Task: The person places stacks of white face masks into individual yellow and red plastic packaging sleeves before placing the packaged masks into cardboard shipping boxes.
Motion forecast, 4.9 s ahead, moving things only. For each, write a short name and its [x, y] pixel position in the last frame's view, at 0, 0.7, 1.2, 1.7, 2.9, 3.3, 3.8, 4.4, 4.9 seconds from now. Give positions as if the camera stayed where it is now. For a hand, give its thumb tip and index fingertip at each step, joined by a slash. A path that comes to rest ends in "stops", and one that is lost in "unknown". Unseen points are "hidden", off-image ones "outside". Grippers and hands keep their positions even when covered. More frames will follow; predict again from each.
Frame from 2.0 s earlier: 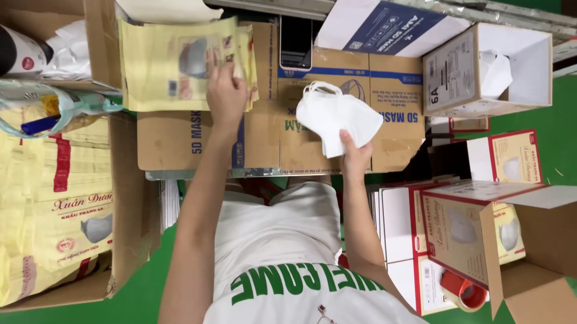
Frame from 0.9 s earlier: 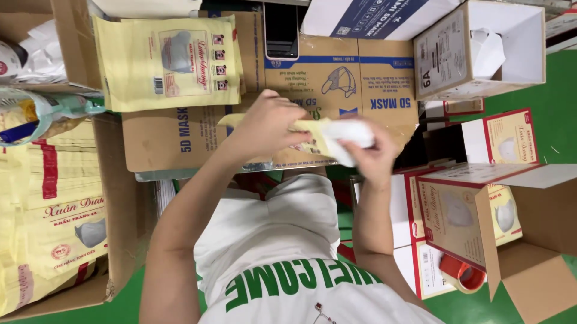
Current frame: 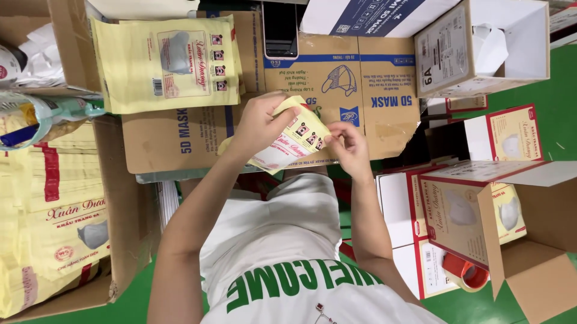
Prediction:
yellow and red plastic sleeve: [284, 140] [339, 104] [443, 47] [441, 57] stops
left hand: [297, 112]/[298, 110] [303, 107]/[296, 84] [288, 129]/[285, 104] [281, 130]/[280, 109] stops
right hand: [328, 137]/[333, 124] [356, 119]/[388, 90] [431, 48]/[445, 24] [299, 119]/[299, 113] [298, 124]/[297, 120] stops

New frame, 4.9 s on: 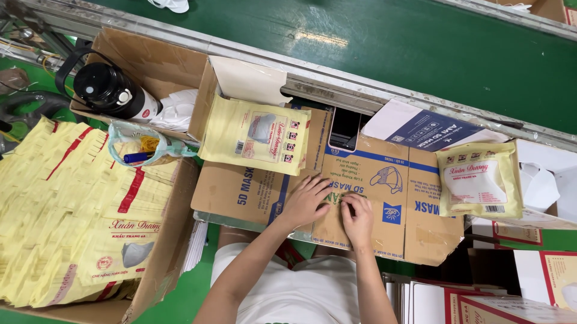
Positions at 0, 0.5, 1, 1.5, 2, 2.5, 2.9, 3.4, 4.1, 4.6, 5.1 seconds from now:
stack of white face masks: [169, 4] [169, 4] [169, 4] [277, 7] [388, 168] [366, 193] [357, 184] [371, 189] [374, 204] [398, 216] hidden
yellow and red plastic sleeve: [255, 135] [255, 135] [255, 135] [255, 135] [255, 135] [255, 135] [255, 135] [255, 134] [342, 154] [341, 207] [315, 215]
left hand: [328, 206]/[331, 189] [329, 205]/[332, 188] [292, 116]/[283, 79] [277, 18]/[277, 15] [351, 194]/[345, 146] [344, 211]/[341, 166] [338, 197]/[328, 172] [298, 155]/[290, 146] [330, 180]/[331, 175] [345, 216]/[346, 202] [344, 211]/[333, 203]
right hand: [343, 203]/[344, 199] [344, 202]/[345, 198] [348, 202]/[349, 198] [350, 202]/[350, 197] [376, 202]/[384, 188] [342, 212]/[390, 187] [351, 202]/[377, 191] [361, 201]/[367, 194] [364, 206]/[375, 196] [367, 219]/[375, 205] [343, 230]/[341, 217]

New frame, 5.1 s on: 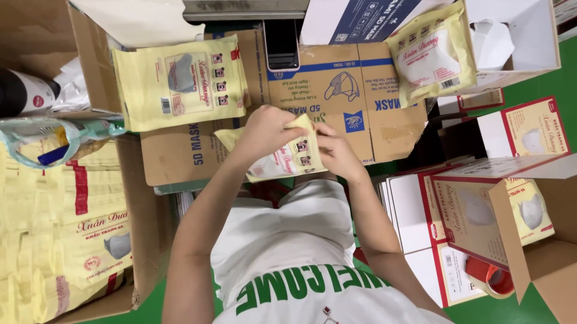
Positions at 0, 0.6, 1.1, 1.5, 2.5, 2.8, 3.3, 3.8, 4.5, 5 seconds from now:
yellow and red plastic sleeve: [275, 151] [282, 144] [294, 148] [375, 72] [429, 56] stops
left hand: [303, 137]/[290, 132] [288, 122]/[289, 120] [302, 126]/[305, 123] [291, 106]/[286, 89] [299, 135]/[297, 113] stops
right hand: [311, 156]/[304, 143] [316, 136]/[317, 133] [321, 134]/[323, 132] [391, 97]/[413, 63] [307, 130]/[306, 124] stops

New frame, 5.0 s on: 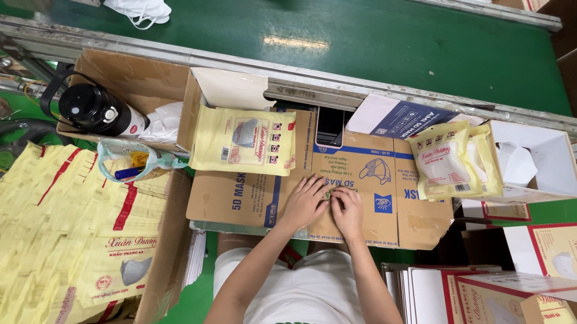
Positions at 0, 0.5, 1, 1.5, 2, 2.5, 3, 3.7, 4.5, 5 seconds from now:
stack of white face masks: [138, 9] [138, 9] [138, 9] [138, 9] [138, 9] [219, 11] [404, 163] [342, 182] [339, 186] [358, 179]
yellow and red plastic sleeve: [243, 140] [243, 140] [243, 140] [243, 140] [243, 140] [243, 140] [243, 140] [243, 140] [242, 140] [276, 147]
left hand: [327, 203]/[327, 186] [326, 203]/[327, 185] [326, 203]/[327, 186] [325, 203]/[325, 186] [317, 181]/[318, 176] [234, 21]/outside [368, 214]/[378, 159] [335, 204]/[326, 165] [280, 151]/[276, 146] [297, 169]/[298, 160]
right hand: [333, 198]/[333, 194] [333, 198]/[333, 194] [333, 198]/[333, 194] [332, 198]/[332, 194] [334, 197]/[334, 193] [336, 194]/[336, 190] [361, 192]/[376, 176] [330, 206]/[353, 179] [347, 201]/[355, 191] [361, 197]/[368, 183]

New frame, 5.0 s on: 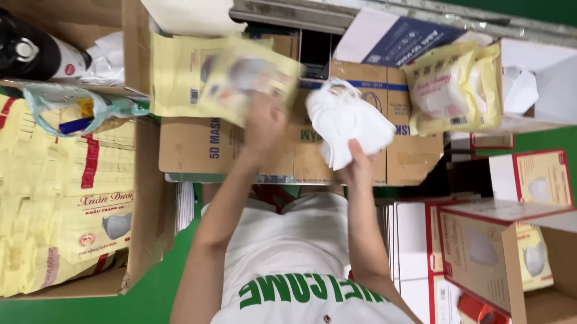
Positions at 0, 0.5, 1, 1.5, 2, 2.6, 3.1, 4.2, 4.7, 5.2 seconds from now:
stack of white face masks: [348, 122] [361, 143] [344, 157] hidden hidden hidden hidden hidden hidden hidden
yellow and red plastic sleeve: [250, 84] [312, 111] [293, 155] [302, 152] [299, 161] [429, 82] [430, 99] stops
left hand: [277, 110]/[279, 99] [333, 151]/[331, 145] [325, 158]/[320, 149] [314, 130]/[312, 132] [321, 147]/[323, 141] [312, 129]/[310, 112] [305, 141]/[306, 134] [262, 136]/[244, 120] [290, 153]/[289, 150] [289, 155]/[289, 150]
right hand: [351, 140]/[359, 123] [350, 142]/[370, 134] [333, 175]/[343, 130] [342, 162]/[346, 145] [331, 152]/[332, 149] [439, 96]/[458, 64] [310, 151]/[312, 142] [308, 146]/[309, 144] [310, 150]/[311, 148] [308, 152]/[309, 149]

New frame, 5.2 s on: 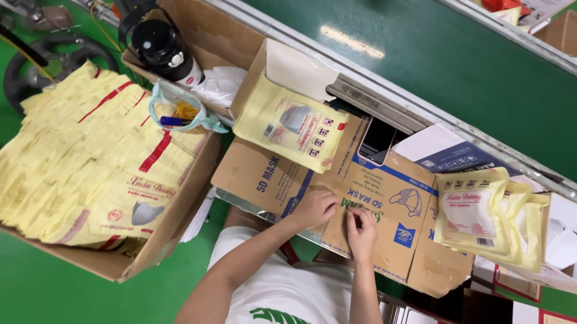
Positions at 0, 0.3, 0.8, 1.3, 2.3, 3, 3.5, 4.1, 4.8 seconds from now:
stack of white face masks: hidden hidden hidden hidden hidden outside outside [431, 208] [382, 203]
left hand: [334, 208]/[336, 203] [335, 205]/[335, 203] [334, 207]/[336, 203] [336, 206]/[337, 202] [338, 208]/[338, 204] [343, 195]/[347, 191] [340, 23]/outside [393, 227]/[406, 170] [365, 215]/[369, 184]
right hand: [350, 213]/[352, 211] [349, 213]/[351, 210] [349, 213]/[352, 211] [350, 213]/[352, 211] [350, 215]/[353, 214] [352, 214]/[354, 212] [356, 210]/[357, 209] [401, 219]/[413, 210] [367, 221]/[411, 210]

